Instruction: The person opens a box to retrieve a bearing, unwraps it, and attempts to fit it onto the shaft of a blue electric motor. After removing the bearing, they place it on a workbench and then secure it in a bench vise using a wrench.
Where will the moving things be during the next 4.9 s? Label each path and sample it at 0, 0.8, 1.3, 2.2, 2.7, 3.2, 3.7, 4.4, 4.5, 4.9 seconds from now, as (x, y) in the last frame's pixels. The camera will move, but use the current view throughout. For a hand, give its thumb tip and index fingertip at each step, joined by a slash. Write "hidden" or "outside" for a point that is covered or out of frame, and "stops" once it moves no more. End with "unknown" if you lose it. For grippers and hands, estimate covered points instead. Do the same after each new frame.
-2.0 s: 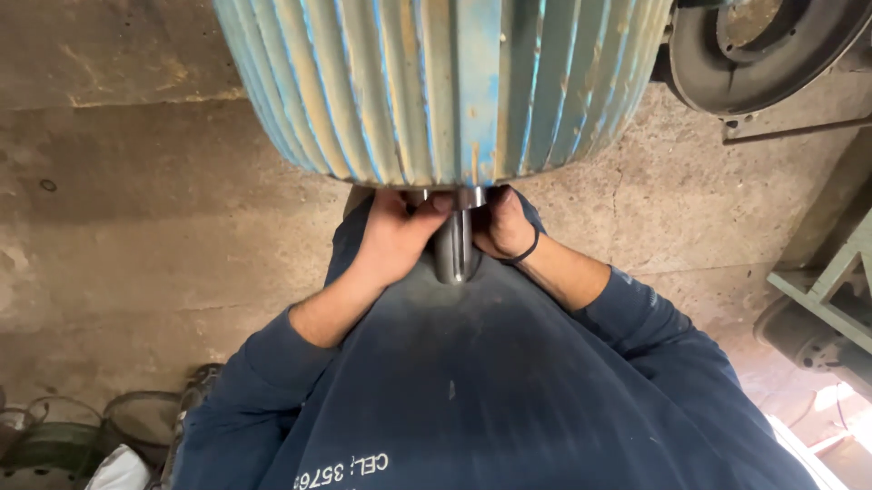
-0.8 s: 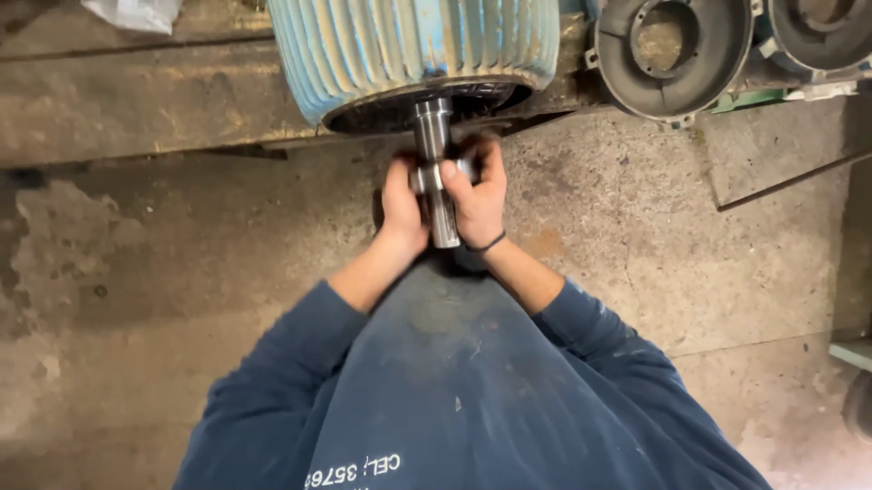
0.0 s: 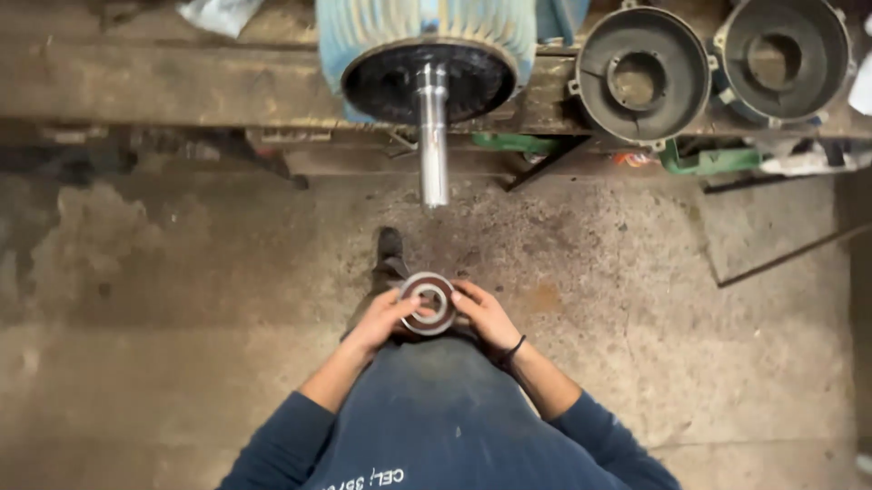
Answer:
steel ball bearing with red seal: (428, 304) (193, 57) outside outside outside outside outside outside stops
left hand: (417, 297)/(427, 294) (178, 64)/(185, 60) outside outside outside outside outside outside outside outside
right hand: (453, 296)/(443, 284) (451, 188)/(456, 162) (448, 205)/(462, 205) (430, 244)/(437, 231) (418, 216)/(433, 200) (418, 208)/(431, 191) (413, 198)/(429, 185) (410, 207)/(433, 195) (406, 192)/(430, 179) (405, 191)/(432, 178)

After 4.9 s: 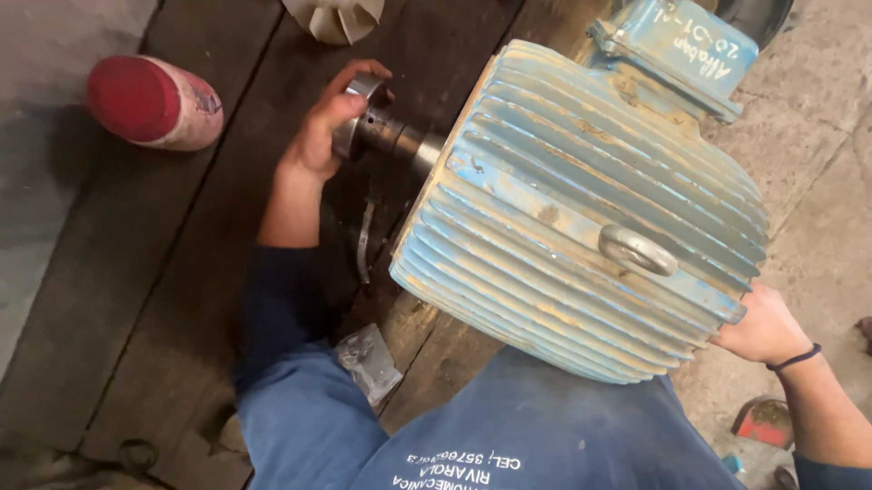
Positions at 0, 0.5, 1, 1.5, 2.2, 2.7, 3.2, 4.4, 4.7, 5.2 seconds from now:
steel ball bearing with red seal: (354, 116) (322, 113) (356, 113) (364, 118) (385, 130) (394, 137) (396, 113) (380, 122) stops
left hand: (354, 102)/(384, 73) (309, 90)/(341, 66) (347, 92)/(382, 71) (367, 92)/(392, 77) (365, 121)/(389, 82) (375, 141)/(375, 74) (376, 149)/(368, 105) (406, 141)/(361, 103) (409, 141)/(354, 118) (381, 148)/(354, 125)
right hand: (696, 327)/(690, 290) (703, 324)/(696, 287) (704, 328)/(698, 290) (724, 325)/(712, 300) (732, 330)/(717, 308) (739, 331)/(722, 314) (609, 127)/(598, 24) (397, 144)/(341, 92) (407, 134)/(355, 103) (394, 105)/(353, 103)

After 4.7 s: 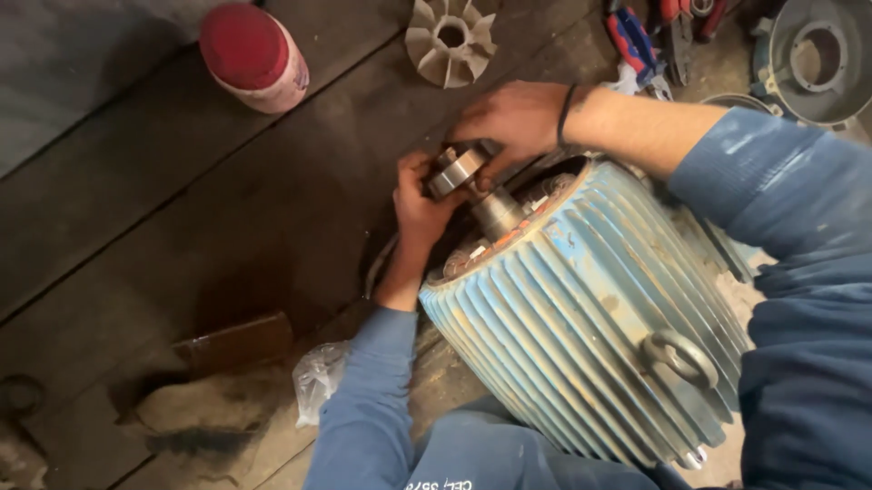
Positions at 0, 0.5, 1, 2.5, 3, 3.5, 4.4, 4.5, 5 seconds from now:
steel ball bearing with red seal: (458, 169) (458, 170) (445, 153) (382, 83) (522, 296) outside outside outside outside
left hand: (466, 189)/(429, 152) (446, 186)/(432, 157) (436, 176)/(434, 143) (398, 97)/(406, 63) unknown
right hand: (486, 187)/(451, 143) (480, 158)/(445, 141) (485, 142)/(458, 133) (713, 481)/(717, 469) (651, 437)/(655, 426) (636, 469)/(633, 451) outside outside (861, 458)/(851, 457)

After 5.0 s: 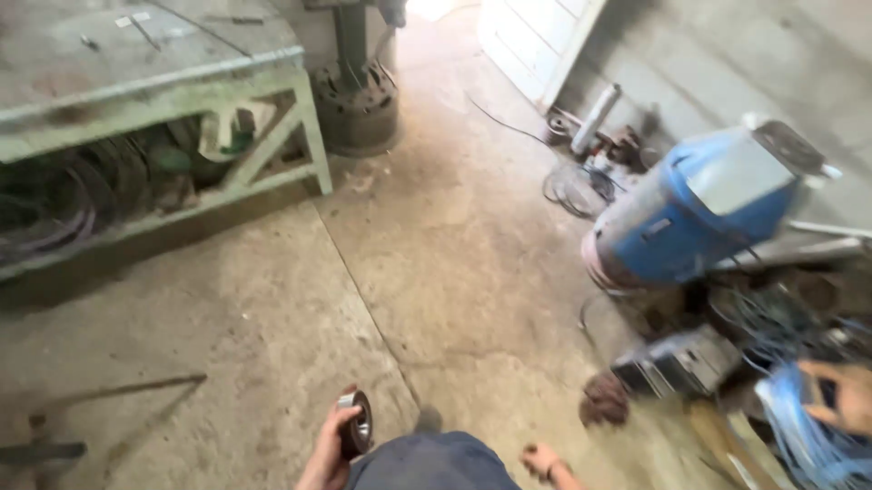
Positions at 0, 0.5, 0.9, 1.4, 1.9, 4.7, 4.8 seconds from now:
steel ball bearing with red seal: (354, 422) (340, 225) (298, 64) (278, 32) (269, 30) stops
left hand: (356, 411)/(356, 390) (335, 215)/(333, 217) (297, 78)/(297, 76) (281, 44)/(270, 45) (263, 44)/(253, 50) outside outside
right hand: (511, 452)/(514, 447) (401, 185)/(400, 182) (465, 197)/(467, 204) (464, 70)/(463, 73) (479, 108)/(480, 116) outside outside

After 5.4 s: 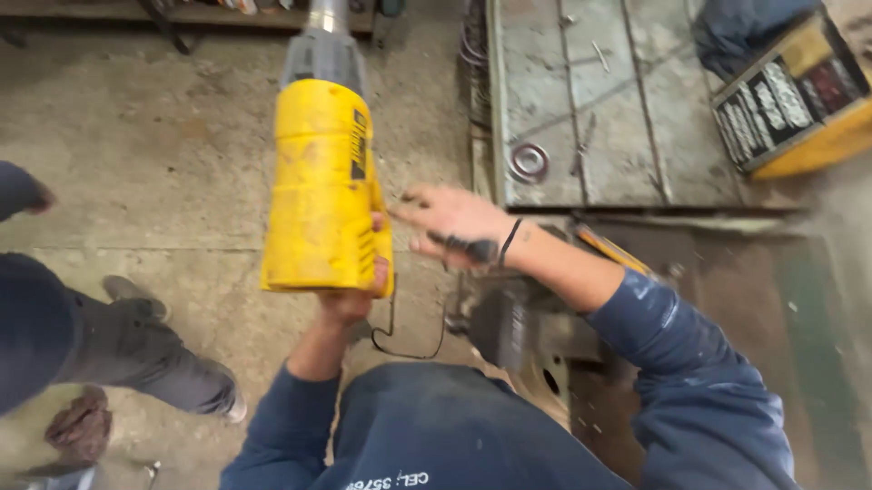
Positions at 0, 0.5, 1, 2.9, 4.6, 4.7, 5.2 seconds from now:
yellow heat gun with black cord: (324, 177) (73, 93) (180, 56) (780, 5) stops
left hand: (352, 244)/(360, 217) (121, 121)/(117, 85) (199, 48)/(202, 29) outside outside outside outside
right hand: (411, 244)/(387, 213) (264, 192)/(281, 195) (323, 66)/(333, 78) outside unknown

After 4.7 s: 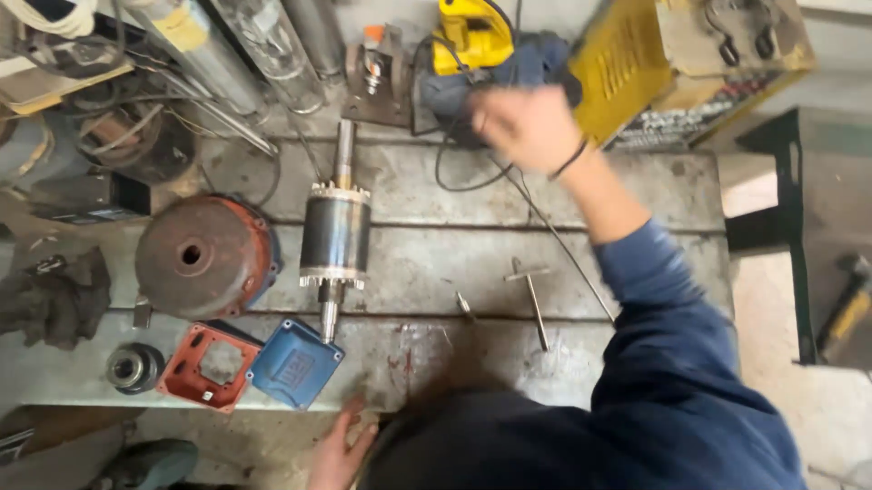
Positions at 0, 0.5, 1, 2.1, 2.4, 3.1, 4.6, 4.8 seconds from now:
steel ball bearing with red seal: (719, 403) (719, 403) (719, 403) (684, 379) (725, 406) outside hidden hidden
left hand: (376, 429)/(360, 394) (422, 428)/(434, 395) outside (674, 369)/(684, 342) (720, 400)/(716, 371) outside (613, 469)/(598, 444) (614, 454)/(599, 429)
right hand: (484, 113)/(483, 109) (580, 423)/(580, 410) outside outside outside outside outside (829, 475)/(832, 462)

